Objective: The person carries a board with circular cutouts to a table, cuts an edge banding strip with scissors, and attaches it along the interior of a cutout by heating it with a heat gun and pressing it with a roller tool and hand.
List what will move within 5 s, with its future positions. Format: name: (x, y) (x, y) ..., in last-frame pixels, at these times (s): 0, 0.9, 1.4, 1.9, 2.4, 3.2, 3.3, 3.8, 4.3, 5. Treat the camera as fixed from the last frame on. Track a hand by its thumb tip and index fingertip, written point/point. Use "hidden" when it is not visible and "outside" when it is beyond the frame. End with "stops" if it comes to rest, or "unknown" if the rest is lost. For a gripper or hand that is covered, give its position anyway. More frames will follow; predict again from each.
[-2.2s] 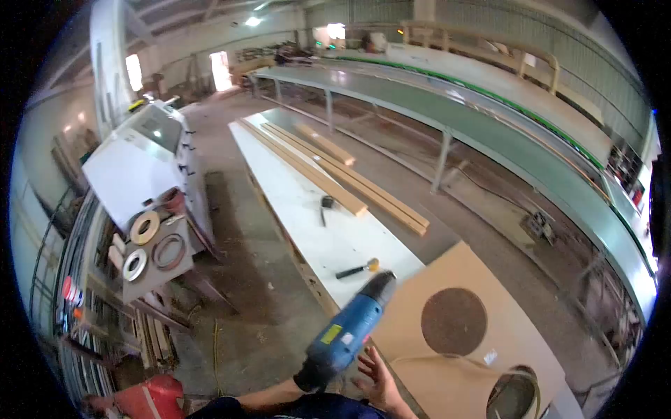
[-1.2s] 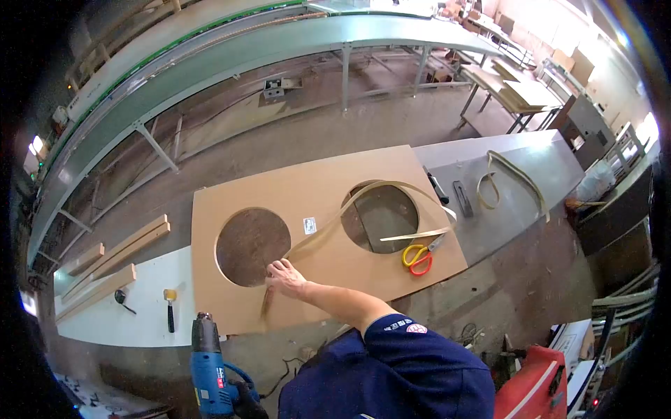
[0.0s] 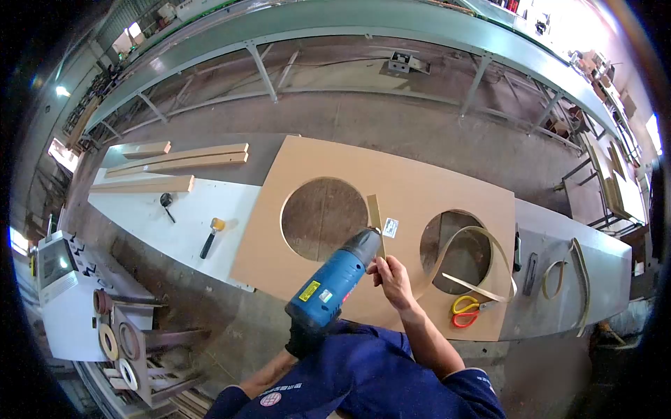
blue heat gun: (333, 281) (327, 274) (342, 278) (342, 280) (346, 277) (341, 265) (341, 265) (340, 261) (342, 278) (340, 263)
left hand: (338, 316)/(333, 303) (335, 311)/(323, 297) (338, 312)/(331, 302) (337, 311)/(330, 301) (339, 305)/(331, 296) (342, 295)/(329, 284) unknown
right hand: (380, 258)/(372, 264) (379, 265)/(374, 270) (382, 290)/(376, 298) stops

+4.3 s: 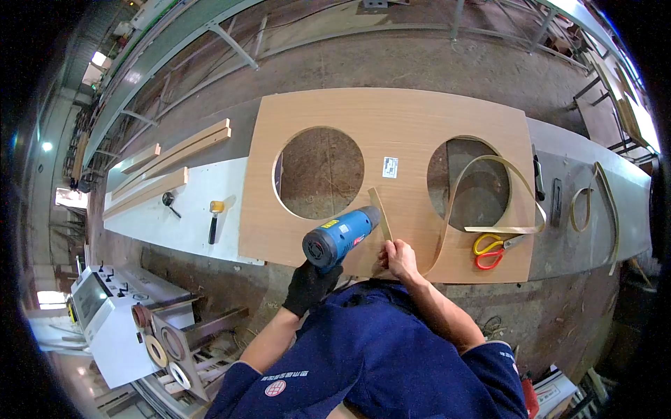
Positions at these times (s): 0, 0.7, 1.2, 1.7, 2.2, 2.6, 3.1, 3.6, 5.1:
blue heat gun: (341, 236) (335, 220) (338, 236) (336, 231) (340, 237) (333, 216) (331, 217) (328, 215) (171, 254)
long beige edge banding strip: (453, 196) (452, 196) (452, 197) (453, 197) (453, 196) (453, 197) (452, 196) (452, 197) (447, 221)
left hand: (339, 270)/(330, 254) (338, 257)/(326, 240) (338, 271)/(327, 254) (340, 263)/(327, 246) (338, 272)/(327, 254) (339, 252)/(327, 235) (337, 253)/(325, 237) (335, 254)/(323, 240) (184, 269)/(184, 271)
right hand: (388, 242)/(385, 251) (388, 242)/(386, 252) (388, 242)/(385, 252) (388, 242)/(385, 253) (388, 242)/(386, 252) (388, 242)/(386, 253) (388, 242)/(387, 253) (388, 243)/(386, 253) (383, 185)/(387, 180)

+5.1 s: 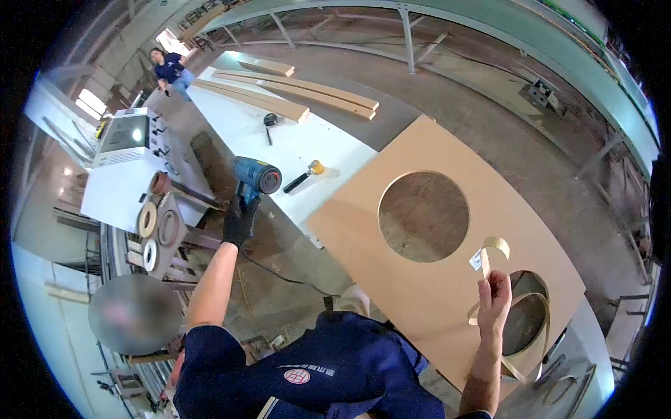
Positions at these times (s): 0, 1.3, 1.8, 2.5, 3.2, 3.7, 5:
blue heat gun: (254, 178) (273, 158) stops
long beige edge banding strip: (501, 340) (493, 224) (488, 219) (482, 217) (482, 216) (484, 216) (489, 217)
left hand: (255, 200)/(250, 199) (439, 189)/(440, 198) (442, 188)/(442, 184) (441, 182)/(444, 182) (444, 179)/(446, 181) (447, 178)/(450, 182) (453, 184)/(461, 172)
right hand: (484, 282)/(488, 279) (464, 217)/(469, 216) (464, 213)/(468, 211) (462, 214)/(466, 214) (463, 213)/(467, 213) stops

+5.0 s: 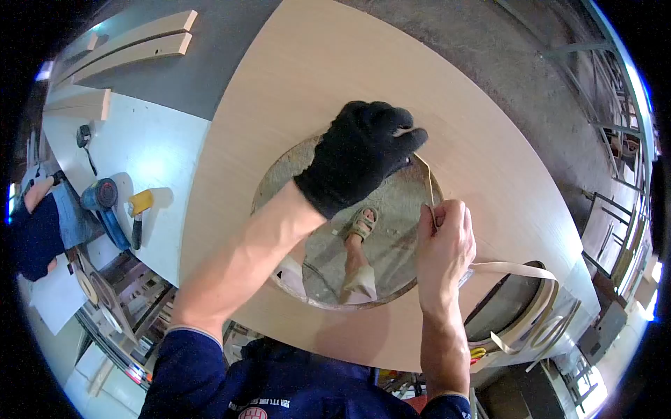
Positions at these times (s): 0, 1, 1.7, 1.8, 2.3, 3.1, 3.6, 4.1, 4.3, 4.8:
long beige edge banding strip: (493, 267) (422, 268) (433, 251) (439, 248) (441, 245) (437, 238) (437, 235) (440, 240) (438, 238) (410, 312)
left hand: (404, 160)/(423, 134) (413, 165)/(423, 146) (389, 146)/(400, 126) (375, 145)/(385, 126) (371, 139)/(388, 118) (372, 141)/(377, 147) (385, 168)/(369, 131) (373, 133)/(393, 92) (381, 140)/(391, 108) (404, 163)/(400, 153)
right hand: (430, 211)/(442, 213) (418, 271)/(425, 283) (425, 268)/(432, 272) (430, 265)/(438, 272) (427, 262)/(435, 270) (428, 261)/(433, 268) (428, 257)/(434, 266) (429, 259)/(436, 268) (430, 260)/(436, 267) (426, 256)/(434, 260)

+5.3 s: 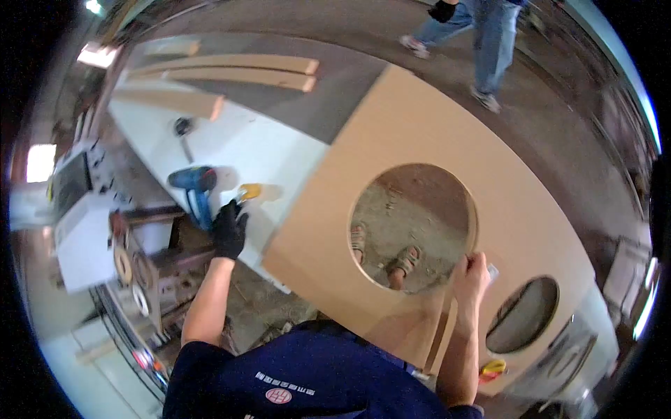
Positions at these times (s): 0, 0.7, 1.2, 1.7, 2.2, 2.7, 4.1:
yellow hand roller with black handle: (243, 197) (424, 174) (439, 186) (445, 189) (440, 177) (447, 183) (451, 185)
left hand: (245, 213)/(239, 205) (406, 184)/(408, 171) (416, 194)/(422, 183) (422, 197)/(432, 183) (421, 188)/(428, 174) (431, 193)/(439, 181) (433, 193)/(440, 182)

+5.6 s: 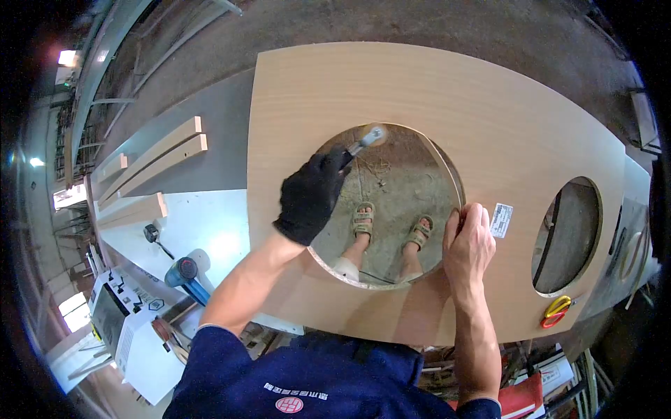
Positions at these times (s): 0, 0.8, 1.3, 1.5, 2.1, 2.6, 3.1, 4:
yellow hand roller with black handle: (361, 145) (386, 144) (378, 144) (382, 146) (385, 146) (385, 147) (380, 146) (391, 149)
left hand: (341, 173)/(340, 150) (364, 166)/(367, 145) (366, 163)/(366, 148) (370, 164)/(369, 148) (375, 165)/(375, 149) (377, 164)/(375, 150) (372, 163)/(372, 149) (379, 165)/(377, 150)

